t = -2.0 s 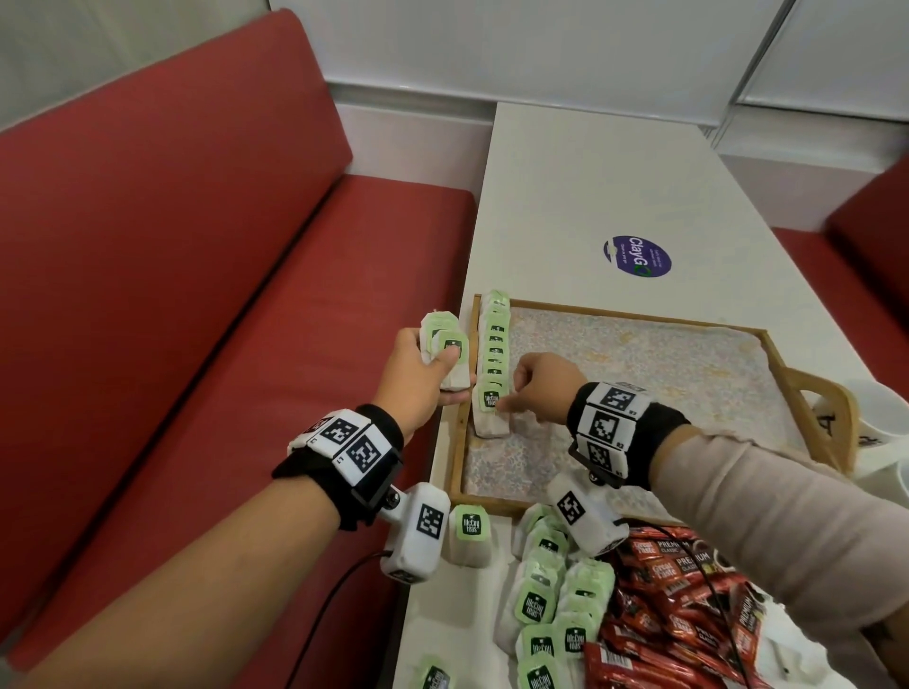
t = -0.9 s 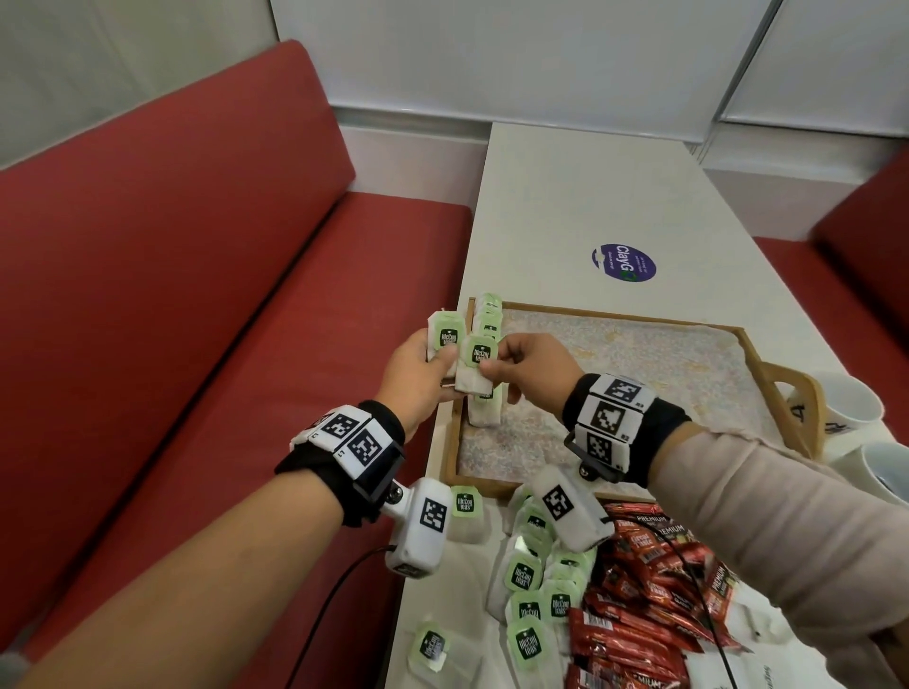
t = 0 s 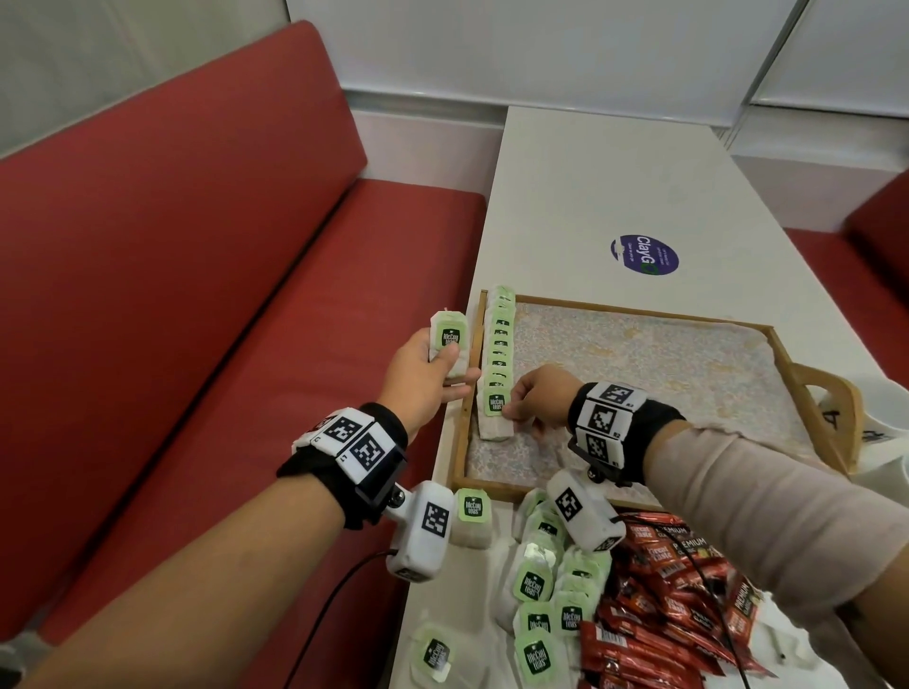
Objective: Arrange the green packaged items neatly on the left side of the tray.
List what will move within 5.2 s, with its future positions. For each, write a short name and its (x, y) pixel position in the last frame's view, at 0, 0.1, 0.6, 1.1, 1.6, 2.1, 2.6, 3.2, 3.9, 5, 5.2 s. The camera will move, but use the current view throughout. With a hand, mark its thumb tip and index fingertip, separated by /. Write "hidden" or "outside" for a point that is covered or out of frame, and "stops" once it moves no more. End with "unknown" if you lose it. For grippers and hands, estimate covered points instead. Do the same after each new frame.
green-labelled tea packet: (450, 345) (449, 346) (448, 349) (469, 360) (497, 404) (494, 426) (493, 430) (494, 442) hidden hidden hidden
green-labelled tea packet: hidden hidden hidden hidden (447, 354) (447, 362) (452, 364) (482, 405) (496, 438) (492, 456) (494, 451)
left hand: (453, 342)/(463, 333) (452, 342)/(461, 334) (450, 345)/(460, 338) (459, 363)/(463, 347) (444, 345)/(457, 348) (445, 354)/(454, 358) (453, 356)/(457, 365) (487, 398)/(475, 405) (488, 451)/(474, 435) (487, 509)/(446, 502) (483, 514)/(452, 507)
right hand: (501, 413)/(513, 412) (501, 414)/(513, 413) (492, 444)/(486, 431) (479, 363)/(492, 372) (500, 402)/(517, 411) (500, 424)/(514, 423) (484, 418)/(506, 416) (491, 398)/(500, 409) (507, 438)/(516, 438) (495, 461)/(513, 467) (497, 469)/(518, 476)

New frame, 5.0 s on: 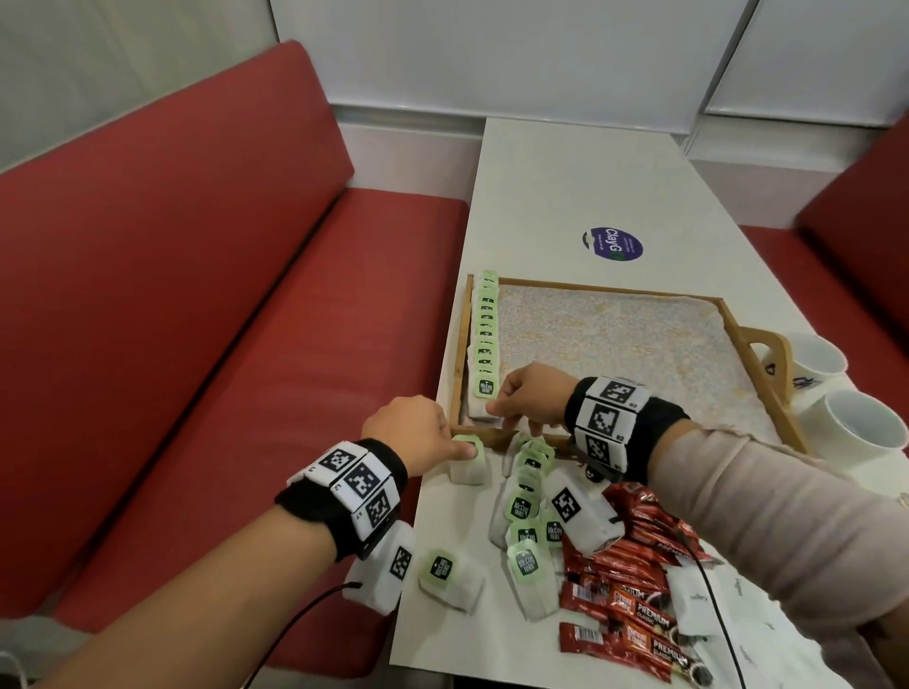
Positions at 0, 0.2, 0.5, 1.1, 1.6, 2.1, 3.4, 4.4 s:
green-labelled tea packet: (467, 459) (468, 460) (480, 421) (484, 396) stops
green-labelled tea packet: (450, 577) (450, 577) (450, 577) (450, 577) (450, 577) (450, 577) (504, 496) hidden
left hand: (480, 447)/(444, 444) (477, 453)/(450, 446) (475, 421)/(453, 409) (471, 396)/(465, 383) (478, 404)/(475, 384) (486, 410)/(483, 384) (509, 497)/(520, 486) (536, 464)/(527, 465)
right hand: (485, 407)/(500, 409) (487, 413)/(505, 416) (485, 441)/(490, 422) (489, 405)/(506, 410) (489, 403)/(505, 405) (484, 400)/(504, 397) (543, 492)/(545, 461) (558, 483)/(570, 454)

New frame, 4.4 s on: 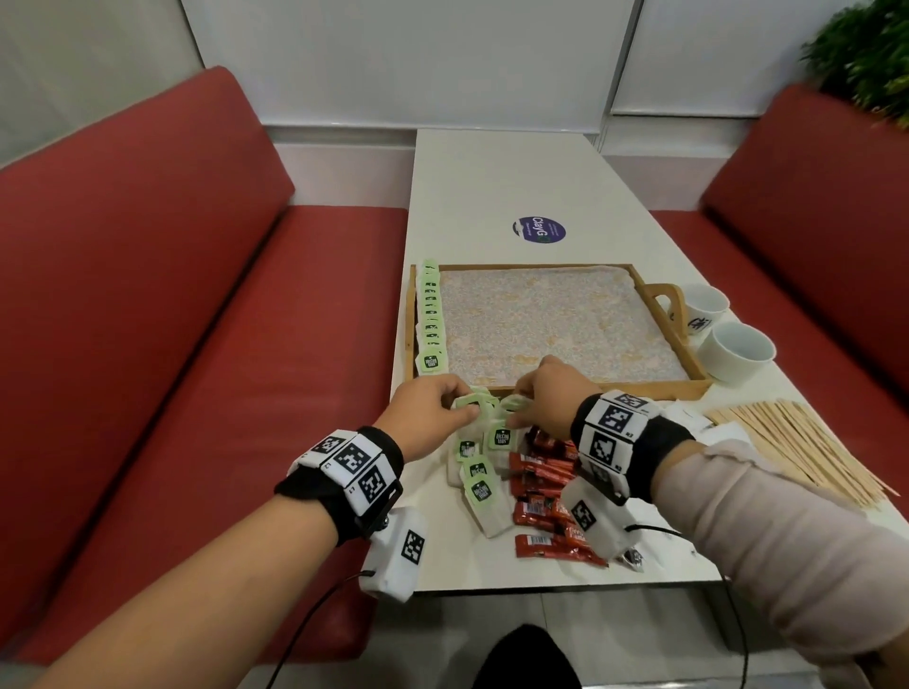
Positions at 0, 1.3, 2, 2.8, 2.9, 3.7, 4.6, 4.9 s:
bunch of green tea packets: (486, 412) (505, 344) (438, 290) (434, 291) (436, 292) (438, 281) (413, 282) (415, 284)
left hand: (479, 403)/(472, 406) (538, 347)/(535, 331) (450, 276)/(457, 267) (440, 266)/(443, 260) (442, 267)/(445, 262) (445, 262)/(447, 253) (423, 261)/(423, 254) (424, 262)/(425, 254)
right hand: (502, 421)/(511, 399) (521, 315)/(536, 326) (465, 271)/(469, 270) (460, 271)/(458, 269) (462, 272)/(459, 271) (460, 275)/(459, 272) (460, 256)/(460, 278) (460, 278)/(460, 283)

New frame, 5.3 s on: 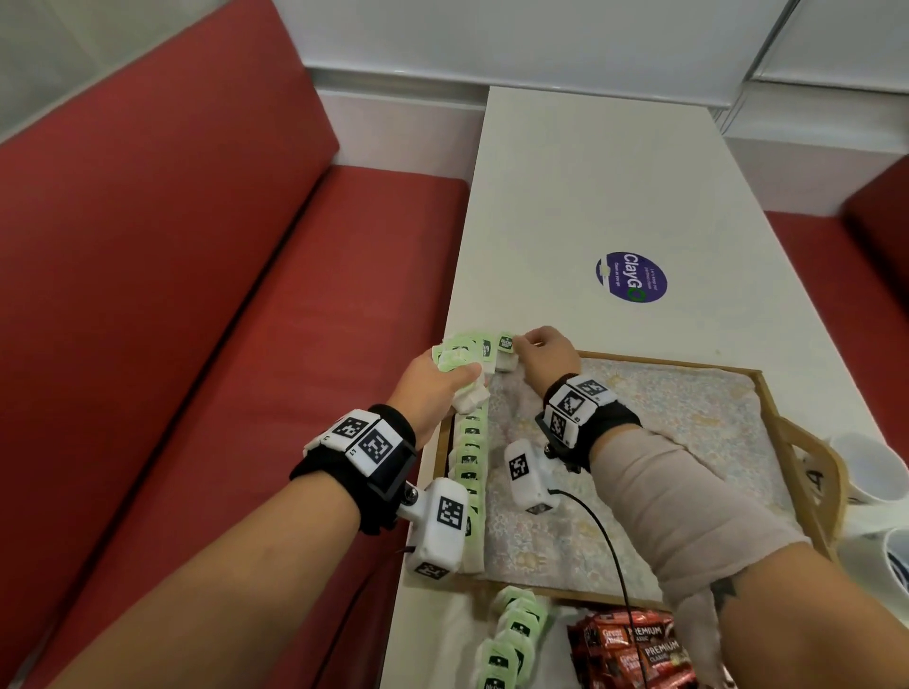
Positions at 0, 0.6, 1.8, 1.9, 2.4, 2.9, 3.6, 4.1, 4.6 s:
green-labelled tea packet: hidden hidden hidden hidden (483, 348) (504, 368) stops
left hand: (476, 369)/(481, 352) (471, 364)/(474, 350) (466, 372)/(470, 355) (465, 373)/(469, 356) (467, 375)/(472, 357) (465, 373)/(469, 357) stops
right hand: (514, 335)/(518, 346) (527, 354)/(530, 363) (510, 343)/(516, 352) (499, 337)/(494, 355) (497, 337)/(498, 346) (521, 355)/(522, 367) (514, 355)/(512, 364) (498, 338)/(503, 354) (458, 388)/(488, 383)

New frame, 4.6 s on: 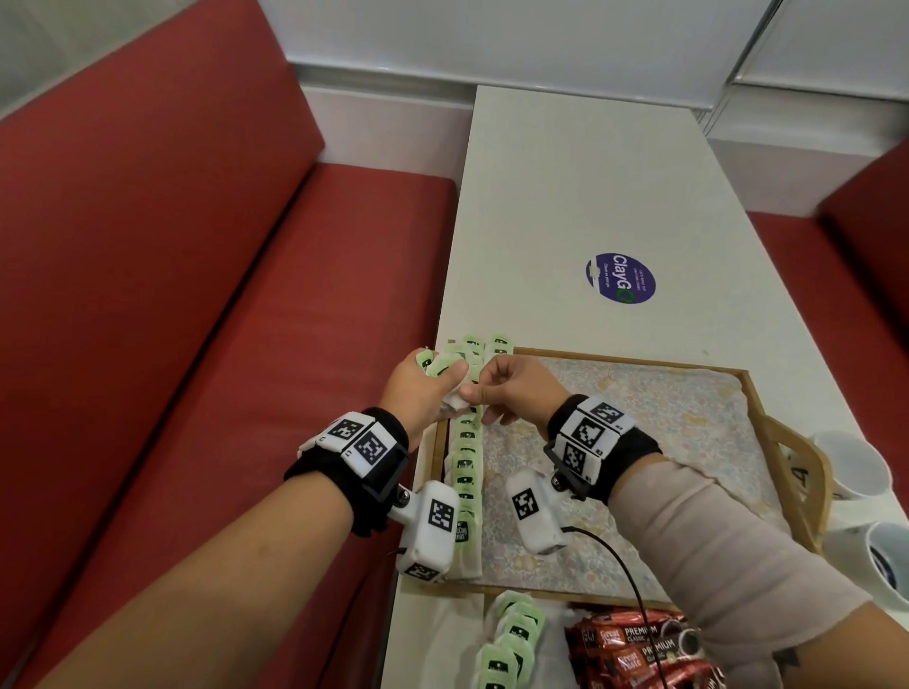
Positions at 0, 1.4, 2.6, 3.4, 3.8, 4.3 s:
green-labelled tea packet: (467, 384) (499, 386) hidden (498, 376) stops
green-labelled tea packet: hidden hidden (475, 381) (497, 402) stops
right hand: (454, 393)/(483, 387) (509, 399)/(512, 400) (476, 390)/(489, 389) (501, 405)/(506, 408) (500, 406)/(512, 409) (490, 391)/(508, 387)

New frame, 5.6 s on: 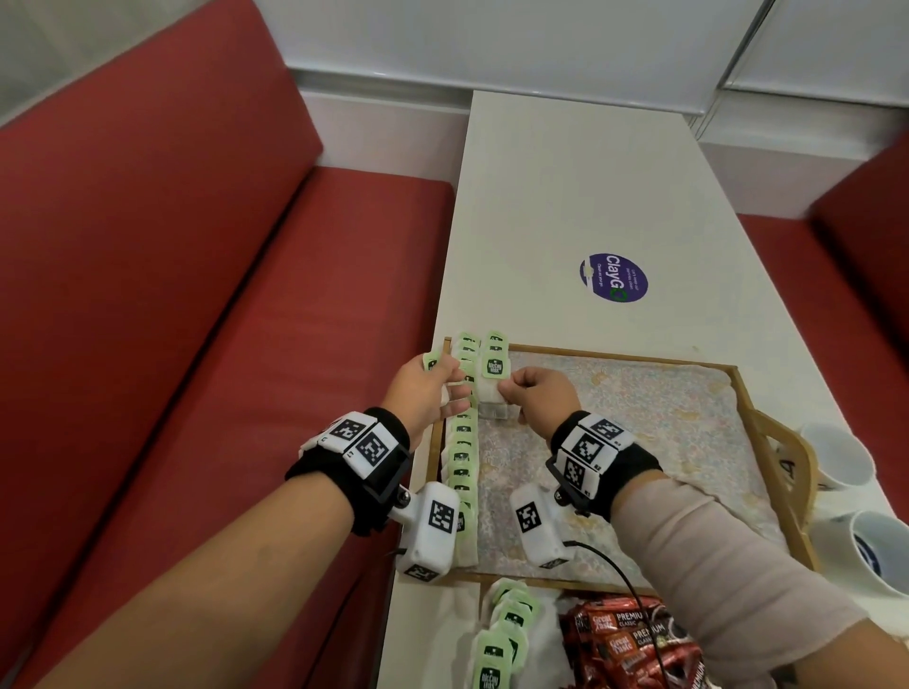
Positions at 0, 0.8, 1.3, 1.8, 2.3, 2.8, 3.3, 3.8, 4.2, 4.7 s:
green-labelled tea packet: (493, 376) (492, 403) stops
green-labelled tea packet: (432, 361) (426, 356) (433, 355) (457, 356) (476, 373) (496, 419) (494, 421) (494, 426) (494, 430) (494, 435)
left hand: (453, 356)/(462, 362) (445, 351)/(460, 359) (450, 348)/(468, 358) (476, 345)/(497, 347) (491, 357)/(500, 340) (461, 354)/(470, 346) (461, 354)/(472, 347) (457, 362)/(468, 350) (471, 387)/(478, 377) (489, 495)/(494, 478)
right hand: (496, 384)/(502, 393) (493, 411)/(505, 417) (498, 415)/(507, 419) (469, 374)/(467, 361) (485, 385)/(491, 388) (501, 428)/(509, 435) (495, 428)/(513, 428) (476, 429)/(477, 429) (483, 434)/(488, 436) (498, 547)/(500, 545)

